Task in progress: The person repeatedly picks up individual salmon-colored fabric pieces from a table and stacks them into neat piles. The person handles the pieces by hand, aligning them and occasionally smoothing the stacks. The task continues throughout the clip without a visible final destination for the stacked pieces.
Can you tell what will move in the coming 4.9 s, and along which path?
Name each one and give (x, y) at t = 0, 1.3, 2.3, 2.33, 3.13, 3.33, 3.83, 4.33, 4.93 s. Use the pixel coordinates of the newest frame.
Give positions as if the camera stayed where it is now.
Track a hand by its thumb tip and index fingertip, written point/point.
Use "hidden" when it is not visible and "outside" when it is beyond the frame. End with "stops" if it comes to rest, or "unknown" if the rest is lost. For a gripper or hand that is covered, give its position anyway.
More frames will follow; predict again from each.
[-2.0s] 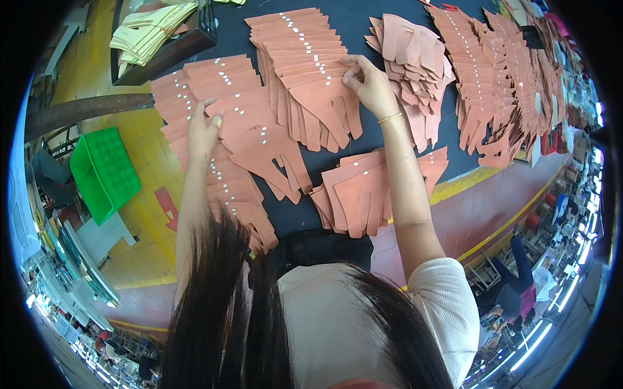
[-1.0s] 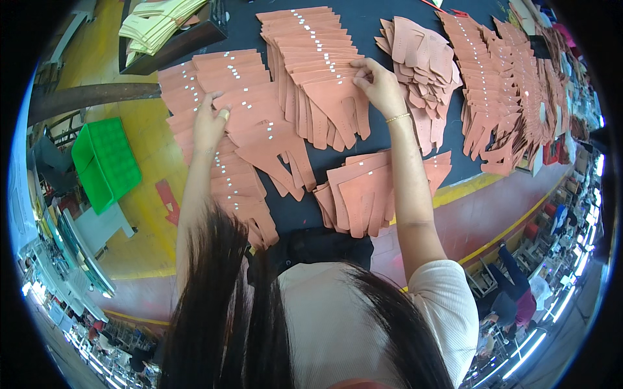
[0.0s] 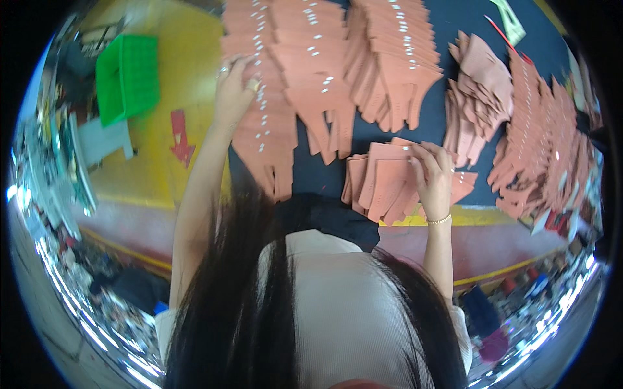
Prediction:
left hand: (257, 78)/(254, 60) (260, 137)/(262, 117) (258, 119)/(260, 99) (258, 118)/(261, 98) (260, 100)/(261, 80) (260, 96)/(260, 75) (261, 83)/(258, 60) (263, 70)/(258, 45) (261, 54)/(257, 34)
right hand: (416, 160)/(417, 146) (410, 174)/(413, 149) stops

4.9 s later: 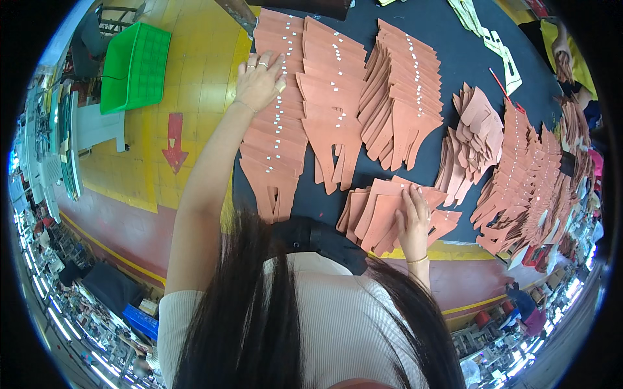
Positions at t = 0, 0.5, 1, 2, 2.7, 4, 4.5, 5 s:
left hand: (281, 77)/(281, 56) (282, 67)/(282, 47) (284, 61)/(283, 41) (308, 62)/(309, 41) (319, 65)/(324, 46) (323, 88)/(317, 58) (320, 93)/(320, 61) (315, 96)/(320, 78)

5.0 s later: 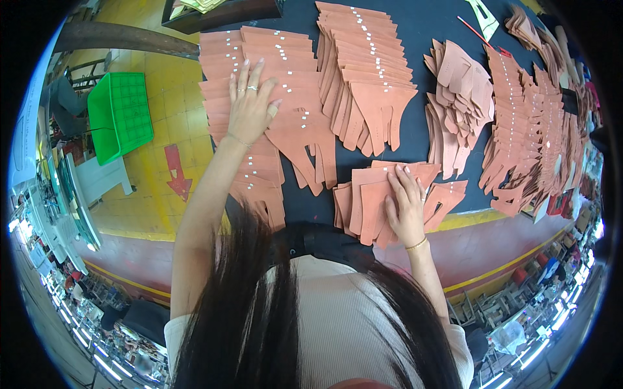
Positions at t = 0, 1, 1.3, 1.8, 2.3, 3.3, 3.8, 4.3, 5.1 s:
salmon-colored slotted fabric piece: (384, 204) (384, 204) (384, 204) (384, 204) (384, 204) (393, 212) (432, 218) (438, 214) (438, 207)
left hand: (277, 101)/(276, 82) (290, 135)/(273, 99) (270, 127)/(254, 97) (246, 180)/(228, 160) (260, 194)/(242, 170) (259, 193)/(245, 174) (259, 192)/(246, 173) (256, 192)/(244, 172) (252, 192)/(240, 173)

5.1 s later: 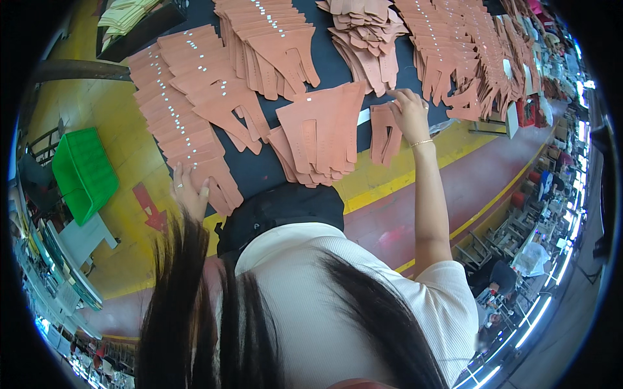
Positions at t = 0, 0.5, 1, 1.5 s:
right hand: (391, 104)/(390, 93) (319, 114)/(312, 96) (319, 113)/(316, 98) (325, 112)/(322, 99)

